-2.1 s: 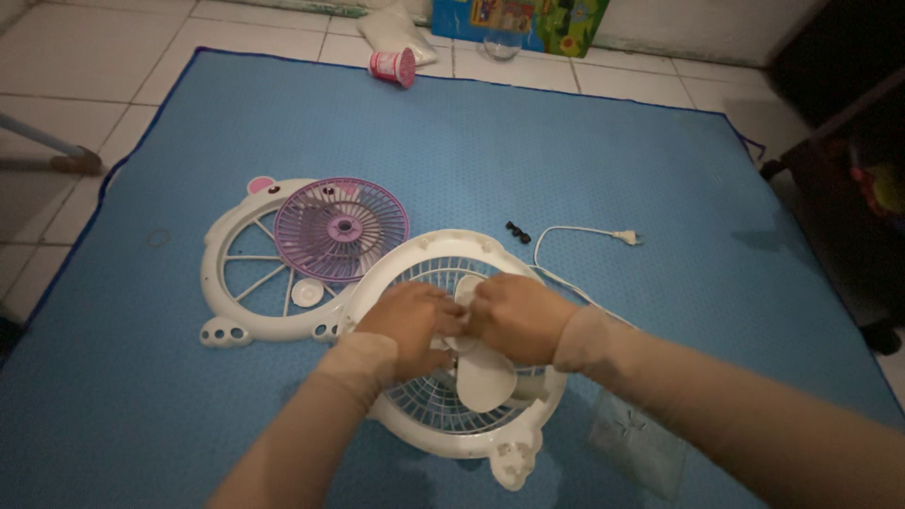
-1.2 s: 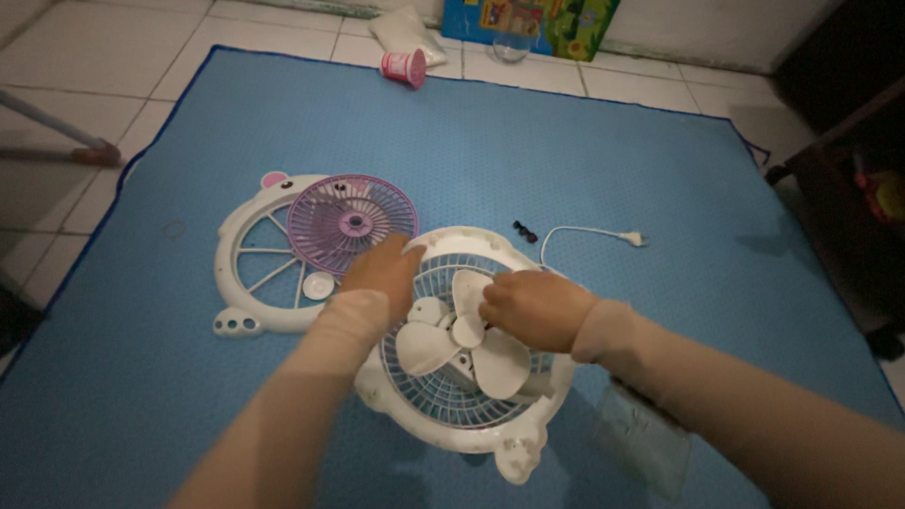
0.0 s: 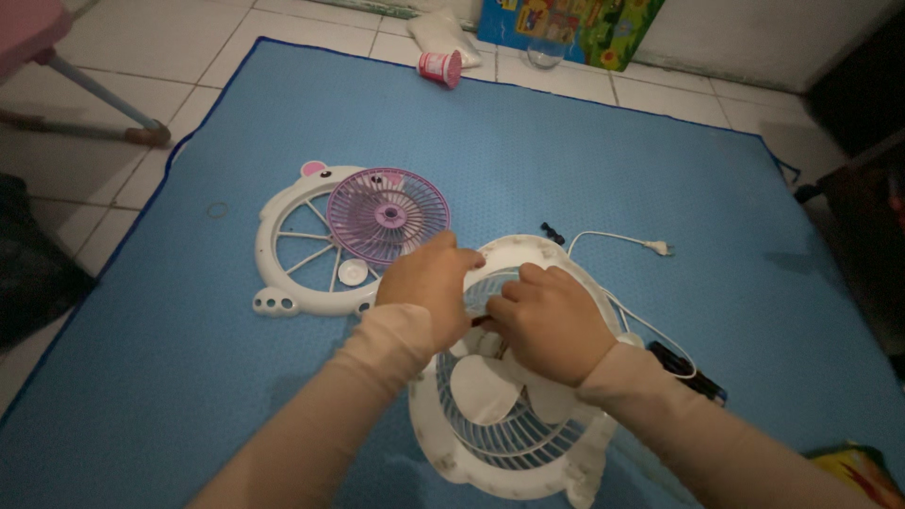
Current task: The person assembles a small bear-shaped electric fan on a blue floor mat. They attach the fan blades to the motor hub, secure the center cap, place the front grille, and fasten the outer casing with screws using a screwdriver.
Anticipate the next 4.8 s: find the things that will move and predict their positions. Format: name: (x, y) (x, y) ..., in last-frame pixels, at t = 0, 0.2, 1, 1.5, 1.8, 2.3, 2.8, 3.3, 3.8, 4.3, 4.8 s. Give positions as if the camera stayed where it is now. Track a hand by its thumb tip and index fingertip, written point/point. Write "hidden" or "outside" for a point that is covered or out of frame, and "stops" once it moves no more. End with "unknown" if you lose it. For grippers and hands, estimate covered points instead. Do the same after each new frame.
white fan body with blades: (512, 368) (505, 363) (484, 366) (484, 368) (483, 369) (498, 367) (498, 367) (498, 367) (493, 370) (486, 368) (484, 366)
black screwdriver: (482, 321) (477, 320) (593, 397) (648, 433) (636, 435) (660, 342) (489, 277) (465, 289) (448, 325) (435, 356) (428, 358)
small metal screw: hidden hidden hidden hidden hidden (615, 343) (470, 298) hidden hidden hidden hidden
left hand: (467, 314)/(478, 265) (436, 303)/(454, 264) (503, 303)/(509, 266) (631, 392)/(640, 378) (636, 394)/(650, 379) (628, 365)/(636, 335) (470, 311)/(469, 294) (446, 324)/(438, 299) (430, 394)/(431, 381) (398, 332)/(410, 300) (399, 331)/(407, 300)
right hand: (490, 331)/(498, 323) (489, 327)/(515, 332) (684, 415)/(678, 403) (662, 443)/(654, 427) (655, 432)/(647, 428) (645, 360)/(631, 359) (475, 299)/(461, 302) (452, 310)/(449, 308) (457, 334)/(451, 324) (446, 349)/(438, 341) (446, 366)/(433, 347)

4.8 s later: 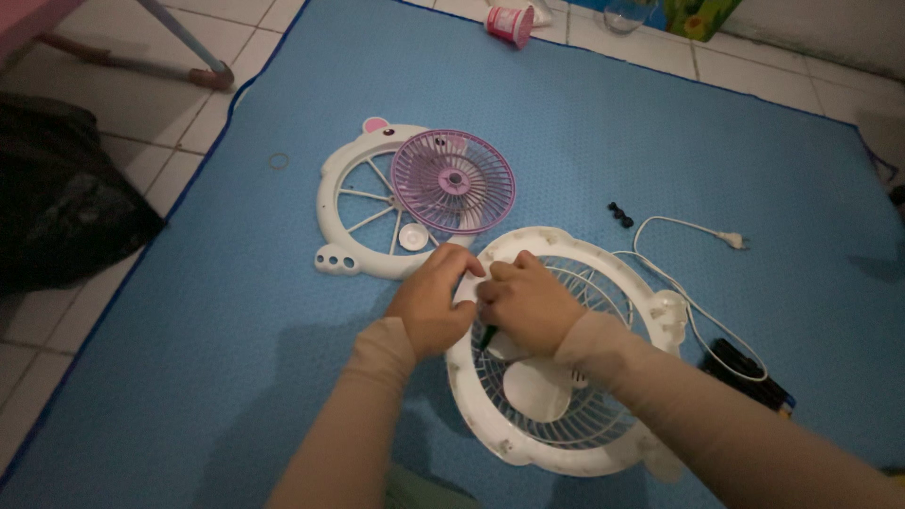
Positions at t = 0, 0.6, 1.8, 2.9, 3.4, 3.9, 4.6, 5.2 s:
black screwdriver: (488, 335) (489, 332) (515, 320) (502, 322) (502, 324) (499, 326) (501, 324) hidden
left hand: (465, 305)/(475, 274) (464, 301)/(479, 274) (484, 316)/(495, 284) (495, 368)/(497, 288) stops
right hand: (506, 345)/(494, 324) (502, 330)/(494, 321) (540, 326)/(524, 310) (528, 327)/(519, 315) (528, 329)/(515, 317) (524, 330)/(513, 317) (525, 326)/(512, 311) (506, 330)/(494, 310)

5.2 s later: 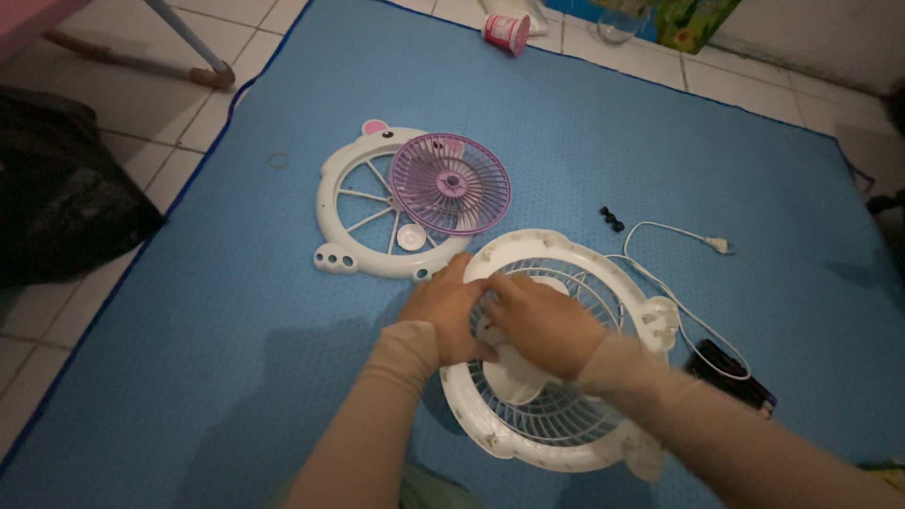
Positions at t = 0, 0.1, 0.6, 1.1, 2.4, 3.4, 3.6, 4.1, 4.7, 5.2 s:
left hand: (489, 364)/(490, 286) (489, 362)/(496, 283) (499, 324)/(495, 292) (504, 327)/(500, 294) (506, 339)/(504, 269) (508, 334)/(509, 260) (512, 317)/(523, 261) (506, 322)/(518, 273) (511, 319)/(536, 261) (506, 323)/(519, 276)
right hand: (503, 326)/(491, 307) (511, 331)/(501, 320) (491, 340)/(487, 305) (515, 325)/(508, 304) (511, 328)/(503, 325) (511, 325)/(504, 304) (502, 315)/(504, 305) (515, 326)/(496, 316) (515, 323)/(517, 317) (524, 323)/(498, 310)

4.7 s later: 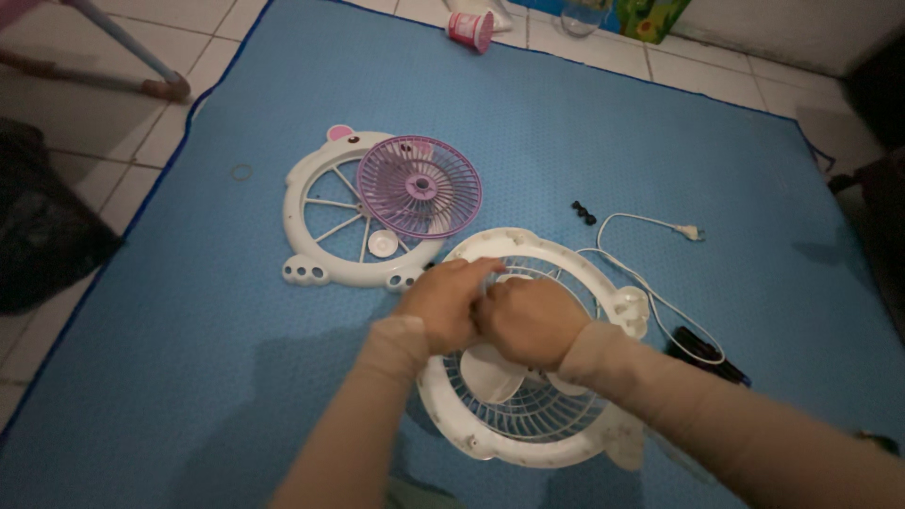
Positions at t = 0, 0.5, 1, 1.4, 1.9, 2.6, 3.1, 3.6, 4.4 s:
white fan body with blades: (523, 348) (526, 348) (523, 346) (525, 346) (528, 346) (524, 339) (543, 315) stops
black screwdriver: hidden hidden hidden hidden (478, 320) (499, 294) (397, 198) (390, 187) (567, 73)
white bear-face front casing: (365, 209) (365, 209) (365, 209) (365, 209) (365, 209) (365, 209) (357, 204) (340, 191) (384, 97)
round purple grille: (420, 187) (420, 187) (420, 187) (420, 187) (420, 187) (420, 187) (406, 177) (411, 165) (441, 161)
left hand: (484, 323)/(506, 263) (480, 326)/(490, 279) (495, 337)/(497, 272) (489, 332)/(495, 269) (463, 316)/(474, 252) (434, 250)/(424, 240) (313, 223)/(255, 196) (292, 214)/(252, 201) (367, 200)/(305, 196)
right hand: (489, 326)/(491, 320) (496, 326)/(470, 315) (492, 330)/(494, 319) (485, 333)/(478, 309) (498, 328)/(491, 318) (528, 286)/(535, 284) (415, 237)/(424, 208) (408, 200)/(416, 188) (497, 122)/(532, 129)

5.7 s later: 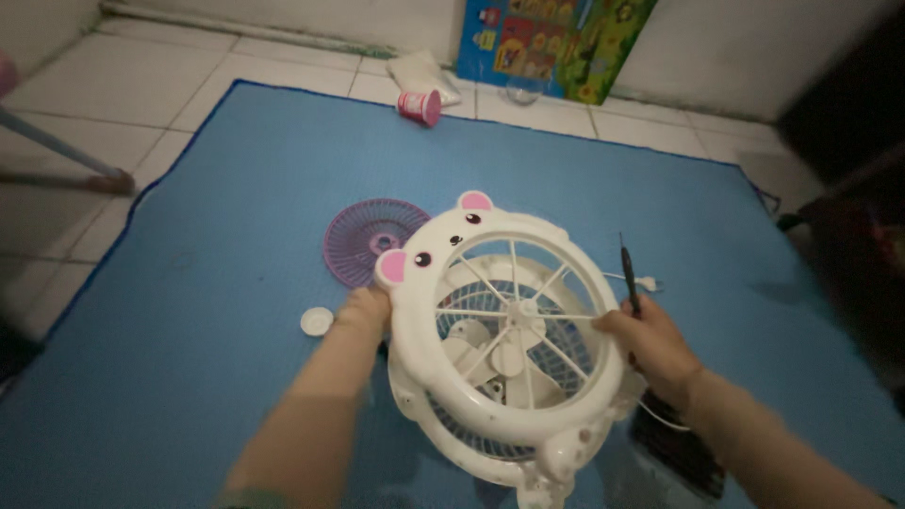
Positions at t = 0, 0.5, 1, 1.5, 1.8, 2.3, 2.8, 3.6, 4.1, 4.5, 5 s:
black screwdriver: (629, 279) (638, 292) (621, 310) (560, 293) (412, 227) (444, 205) (641, 234) (588, 313) (557, 327) (546, 335) (551, 323)
white bear-face front casing: (512, 314) (513, 325) (511, 347) stops
round purple grille: (379, 246) (379, 246) (379, 246) (379, 246) (373, 238) (340, 218) (479, 240) (527, 344) (527, 354) (522, 357) (519, 351)
small white center cap: (317, 321) (317, 321) (317, 321) (317, 321) (317, 321) (317, 321) (317, 321) (317, 321) (317, 321) (317, 321) (331, 307)
left hand: (423, 263)/(428, 261) (379, 262)/(402, 269) (421, 308)/(409, 291) (364, 290)/(340, 272) (336, 305)/(338, 267) (335, 241)/(336, 232) (375, 215)/(378, 228) (526, 368)/(509, 312) (539, 382)/(524, 325) (428, 295)/(423, 274) (341, 313)/(333, 285)
right hand: (598, 323)/(608, 321) (603, 335)/(631, 334) (599, 355)/(619, 349) (549, 336)/(584, 328) (421, 272)/(444, 249) (445, 248)/(465, 232) (618, 280)/(611, 282) (573, 367)/(612, 355) (539, 369)/(563, 326) (537, 369)/(552, 326) (536, 367)/(561, 317)

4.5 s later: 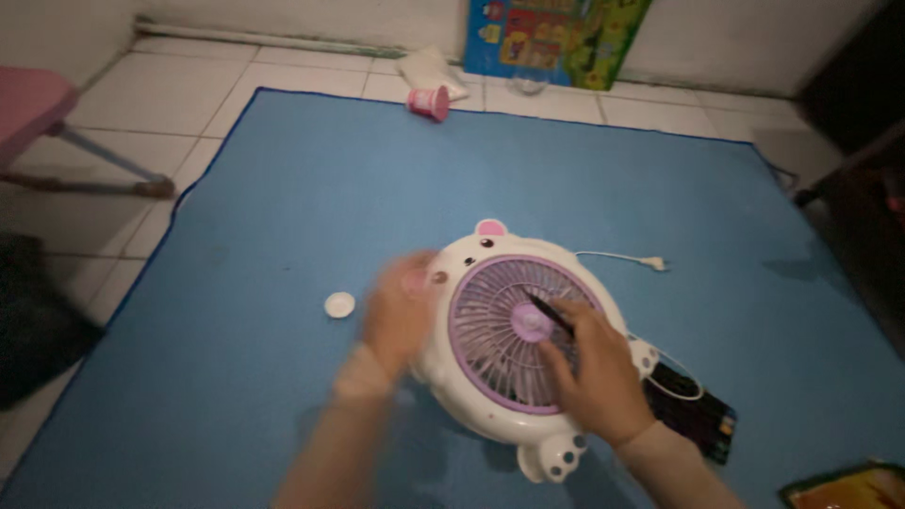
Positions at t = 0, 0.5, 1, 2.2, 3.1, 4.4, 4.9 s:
black screwdriver: (552, 314) (556, 301) (624, 269) (574, 289) (594, 289) (614, 286) (604, 289)
small white center cap: (339, 304) (347, 296) (551, 308) (537, 324) stops
left hand: (438, 279)/(433, 260) (357, 301)/(349, 275) (564, 325)/(549, 292) (552, 349)/(543, 315) (540, 338)/(533, 279) (536, 340)/(533, 277) (540, 345)/(543, 288)
right hand: (544, 346)/(557, 305) (542, 344)/(566, 296) (578, 319)/(604, 318) (559, 342)/(581, 317) (581, 347)/(584, 319) (589, 338)/(598, 317) (589, 342)/(592, 320)

